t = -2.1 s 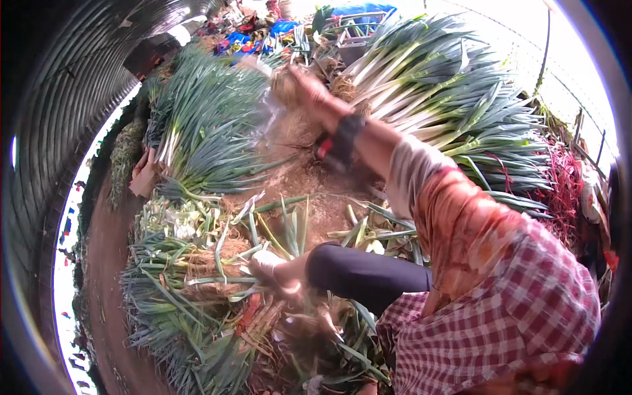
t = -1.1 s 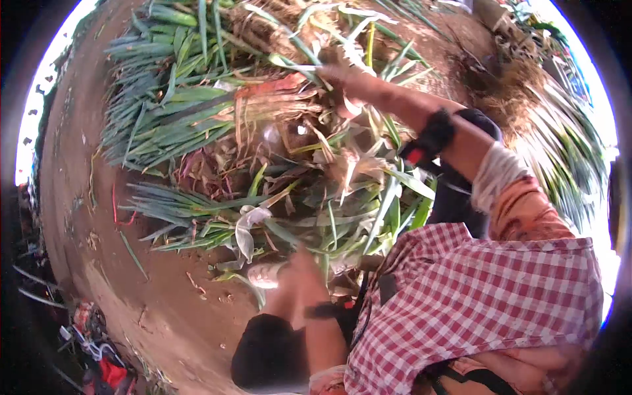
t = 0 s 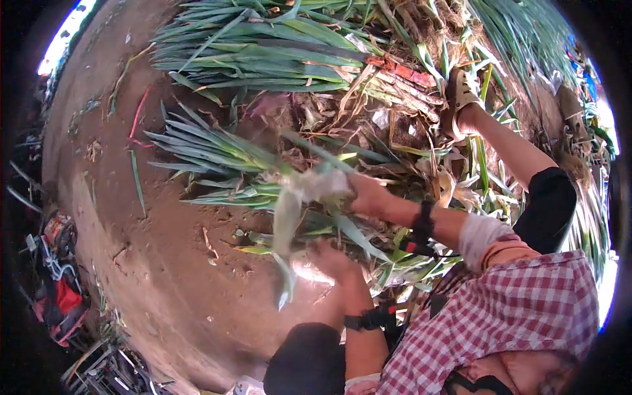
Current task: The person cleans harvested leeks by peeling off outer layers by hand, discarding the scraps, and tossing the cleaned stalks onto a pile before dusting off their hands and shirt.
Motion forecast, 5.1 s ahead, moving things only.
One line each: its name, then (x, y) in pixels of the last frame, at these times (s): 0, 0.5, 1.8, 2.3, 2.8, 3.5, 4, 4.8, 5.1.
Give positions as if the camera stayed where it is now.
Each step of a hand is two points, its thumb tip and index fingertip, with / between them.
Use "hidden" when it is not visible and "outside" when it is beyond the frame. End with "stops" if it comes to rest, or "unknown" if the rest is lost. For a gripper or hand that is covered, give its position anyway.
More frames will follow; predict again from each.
large thick leek: (281, 170) (373, 196) (492, 323) outside (439, 245) (450, 170) (480, 242) (496, 247) (501, 252)
thin leek with pale green leaves: hidden hidden (495, 262) (441, 199) (453, 221) (476, 275) stops
translucent white leek peel: (301, 193) (353, 170) (378, 292) (309, 363) (350, 198) (454, 176) (430, 251) stops
left hand: (319, 240)/(310, 237) (355, 225)/(365, 208) (469, 307)/(464, 327) (432, 347)/(380, 350) (346, 194)/(340, 177) (424, 225)/(427, 223) (388, 198)/(395, 194) (422, 210)/(413, 198) (423, 209)/(419, 201)
right hand: (341, 204)/(340, 181) (418, 233)/(417, 217) (435, 222)/(420, 222) (446, 214)/(446, 212) (476, 292)/(472, 270) (485, 196)/(471, 195) (506, 261)/(489, 269) (498, 257)/(491, 254) (502, 255)/(494, 251)

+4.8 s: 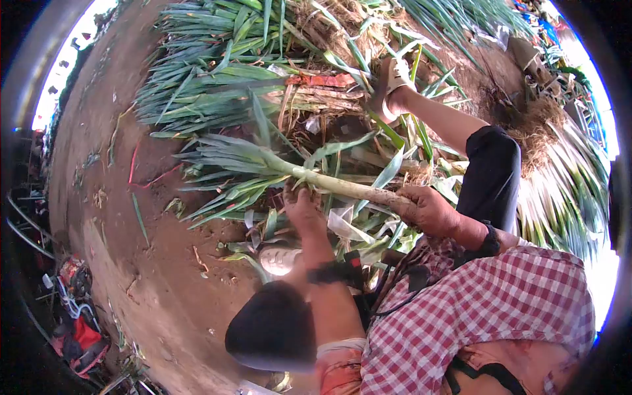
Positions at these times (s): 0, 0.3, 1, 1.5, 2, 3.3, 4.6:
large thick leek: (311, 177) (311, 177) (307, 186) (307, 186) (312, 178) (314, 163) (308, 196)
left hand: (305, 182)/(301, 175) (301, 180)/(301, 176) (284, 179)/(296, 172) (290, 181)/(294, 179) (338, 206)/(348, 199) (456, 205)/(455, 194) (291, 187)/(299, 186)
right hand: (394, 207)/(394, 209) (393, 203)/(394, 204) (407, 212)/(401, 216) (406, 217)/(408, 212) (399, 212)/(386, 221) (376, 193)/(373, 194) (437, 211)/(424, 205)

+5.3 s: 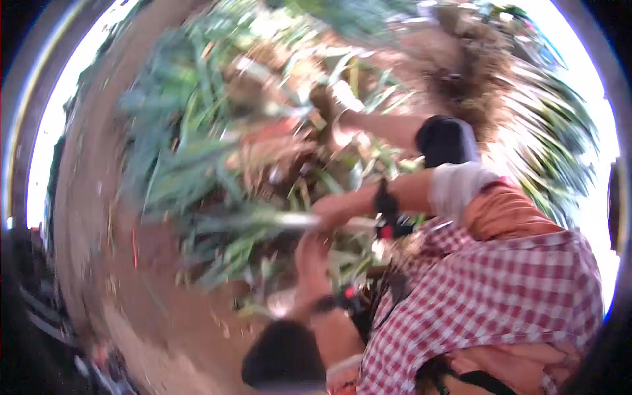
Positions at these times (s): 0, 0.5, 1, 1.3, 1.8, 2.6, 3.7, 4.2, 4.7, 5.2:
large thick leek: (296, 220) (513, 62) hidden hidden hidden hidden hidden hidden hidden hidden
thin leek with pale green leaves: hidden hidden hidden hidden (241, 225) (189, 228) (228, 262) (215, 278) (224, 270) (237, 266)
left hand: (312, 229)/(318, 223) (330, 218)/(335, 212) (319, 220)/(328, 216) (265, 248)/(268, 235) (245, 258)/(246, 255) (228, 262)/(231, 258) (221, 260)/(220, 256) (185, 287)/(184, 283) (210, 269)/(210, 266) (239, 267)/(241, 263)
right hand: (316, 234)/(319, 227) (519, 77)/(505, 71) (497, 110)/(494, 104) (392, 83)/(392, 91) (273, 215)/(277, 212) (215, 228)/(227, 231) (245, 262)/(255, 262) (351, 218)/(354, 211) (264, 281)/(273, 279) (272, 277)/(278, 284)

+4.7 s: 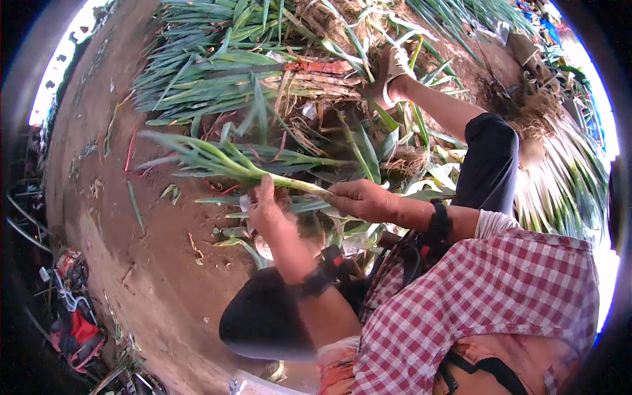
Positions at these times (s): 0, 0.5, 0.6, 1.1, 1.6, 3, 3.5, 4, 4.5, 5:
thin leek with pale green leaves: (281, 182) (298, 180) (304, 181) (320, 167) (318, 174) hidden hidden hidden hidden hidden
medium leek with long blue-green leaves: (306, 160) (306, 160) (306, 160) (306, 160) (306, 160) (291, 176) (243, 194) (264, 193) (268, 180) (262, 123)
left hand: (264, 177)/(257, 177) (291, 186)/(291, 183) (300, 189)/(302, 185) (333, 189)/(335, 186) (314, 173)/(315, 169) (293, 180)/(301, 178) (228, 196)/(234, 186) (255, 191)/(259, 183) (271, 184)/(273, 177) (321, 187)/(322, 185)
right hand: (331, 201)/(333, 204) (339, 199)/(339, 210) (340, 193)/(341, 205) (343, 185)/(340, 198) (345, 191)/(349, 207) (349, 198)/(346, 186) (402, 199)/(389, 181) (366, 221)/(362, 209) (363, 213)/(359, 205) (350, 164)/(345, 154)

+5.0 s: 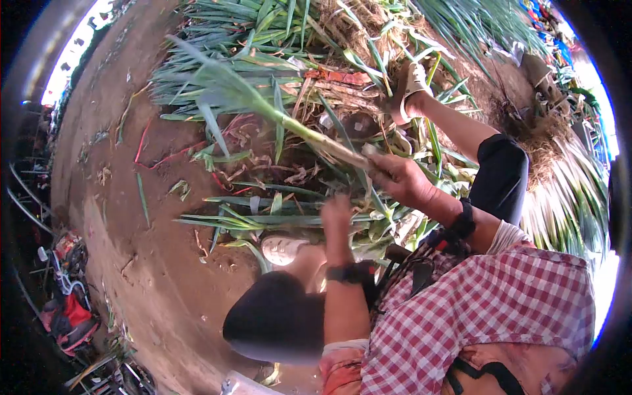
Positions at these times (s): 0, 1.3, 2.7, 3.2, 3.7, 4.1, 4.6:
medium leek with long blue-green leaves: (291, 124) (287, 151) (237, 151) (236, 144) (226, 172) (212, 180) (224, 233)
left hand: (339, 196)/(339, 194) (363, 194)/(355, 182) (171, 135)/(179, 136) (170, 134)/(175, 135) (151, 165)/(157, 166) (127, 177)/(138, 175) (135, 215)/(143, 229)
right hand: (375, 174)/(371, 163) (375, 199)/(366, 167) (392, 175)/(395, 175) (343, 173)/(335, 153) (391, 200)/(380, 190) (352, 211)/(337, 173) (378, 252)/(375, 246)

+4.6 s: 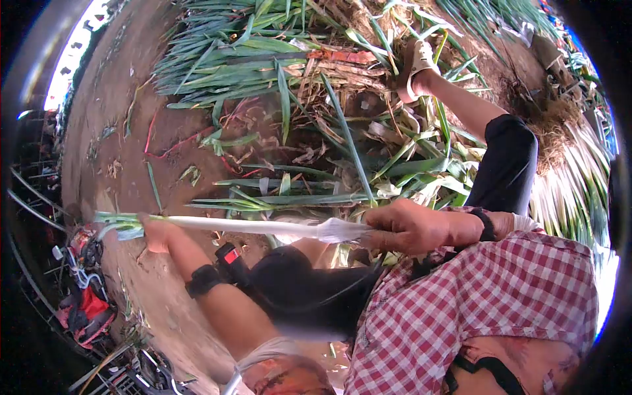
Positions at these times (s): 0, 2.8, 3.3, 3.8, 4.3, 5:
small scrawny leek: (267, 205) (267, 205) (282, 185) (316, 143) (367, 163) (340, 188)
left hand: (141, 210)/(151, 222) (324, 202)/(320, 205) (312, 186)/(312, 188) (358, 149)/(354, 148) (347, 164)/(354, 166) (378, 197)/(385, 211)
right hand: (368, 247)/(367, 239) (425, 167)/(423, 166) (408, 182)/(410, 183) (374, 155)/(372, 142) (409, 175)/(408, 171) (398, 190)/(394, 195)

